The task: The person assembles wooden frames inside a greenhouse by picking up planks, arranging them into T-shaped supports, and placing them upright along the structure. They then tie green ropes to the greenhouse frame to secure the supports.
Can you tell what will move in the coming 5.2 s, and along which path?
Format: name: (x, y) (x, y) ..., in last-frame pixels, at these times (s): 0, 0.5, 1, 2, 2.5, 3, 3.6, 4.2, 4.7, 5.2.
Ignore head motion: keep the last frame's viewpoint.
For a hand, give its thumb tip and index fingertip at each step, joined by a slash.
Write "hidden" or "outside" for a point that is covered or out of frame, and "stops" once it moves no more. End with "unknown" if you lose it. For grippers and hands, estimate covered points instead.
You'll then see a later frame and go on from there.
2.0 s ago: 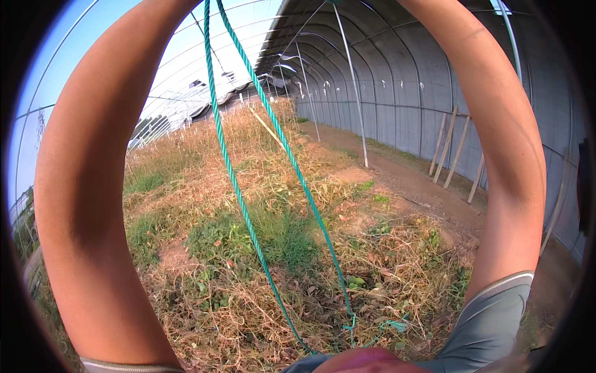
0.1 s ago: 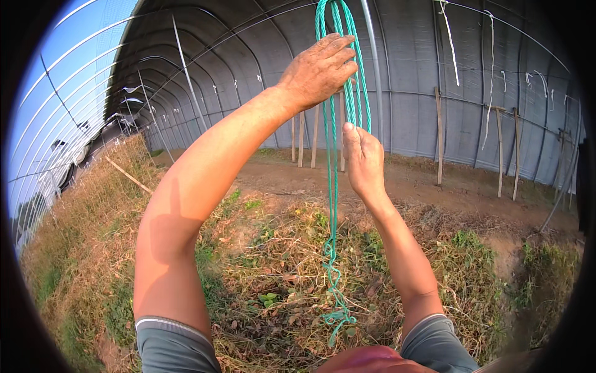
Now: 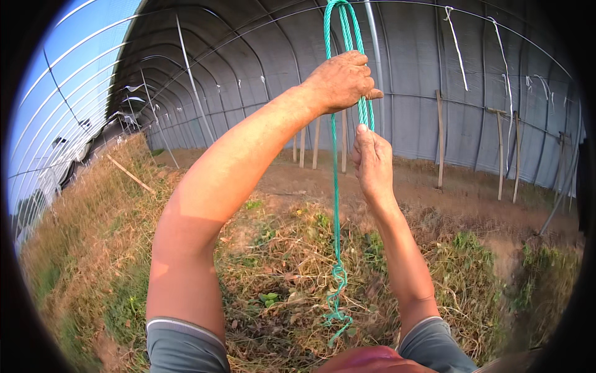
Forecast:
green twisted rope: (346, 103) (334, 76) (344, 38) (308, 46) (302, 93) (302, 61) (299, 104) (296, 70) (302, 27) (285, 33)
left hand: (370, 98)/(359, 90) (366, 63)/(355, 64) (377, 33)/(348, 38) (358, 74)/(332, 82) (347, 170)/(319, 160) (273, 205)/(287, 178) (300, 0)/outside (320, 16)/(316, 13) outside outside
right hand: (361, 124)/(358, 152) (386, 8)/outside outside outside (287, 28)/(298, 46) (294, 81)/(326, 101) (291, 202)/(316, 193) (351, 44)/(339, 4) (290, 38)/(316, 42) outside

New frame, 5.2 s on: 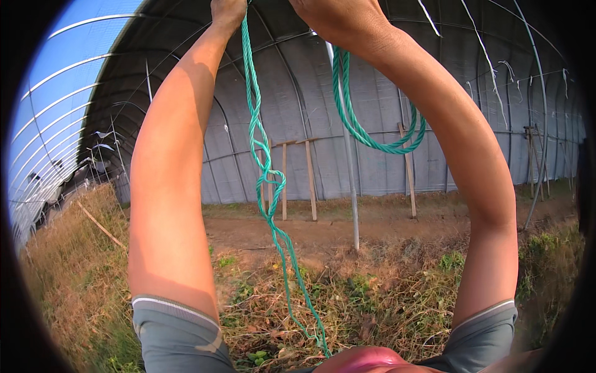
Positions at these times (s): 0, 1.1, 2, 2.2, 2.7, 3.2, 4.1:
green twisted rope: (251, 75) (274, 81) (271, 56) (273, 56) (272, 57) (271, 58) (269, 43)
left hand: outside (261, 5)/(252, 12) (262, 12)/(253, 18) (263, 14)/(255, 20) (262, 13)/(255, 21) (259, 11)/(257, 19) (258, 10)/(266, 16)
right hand: outside (269, 1)/(270, 0) (262, 12)/(262, 14) (267, 11)/(274, 10) (264, 11)/(270, 12) (261, 16)/(265, 17) (272, 9)/(273, 5)

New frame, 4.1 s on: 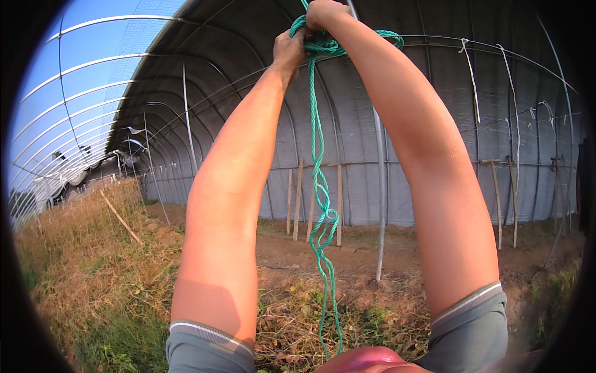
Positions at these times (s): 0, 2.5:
green twisted rope: (314, 63) (317, 306)
right hand: (317, 26)/(318, 22) (303, 287)/(296, 266)

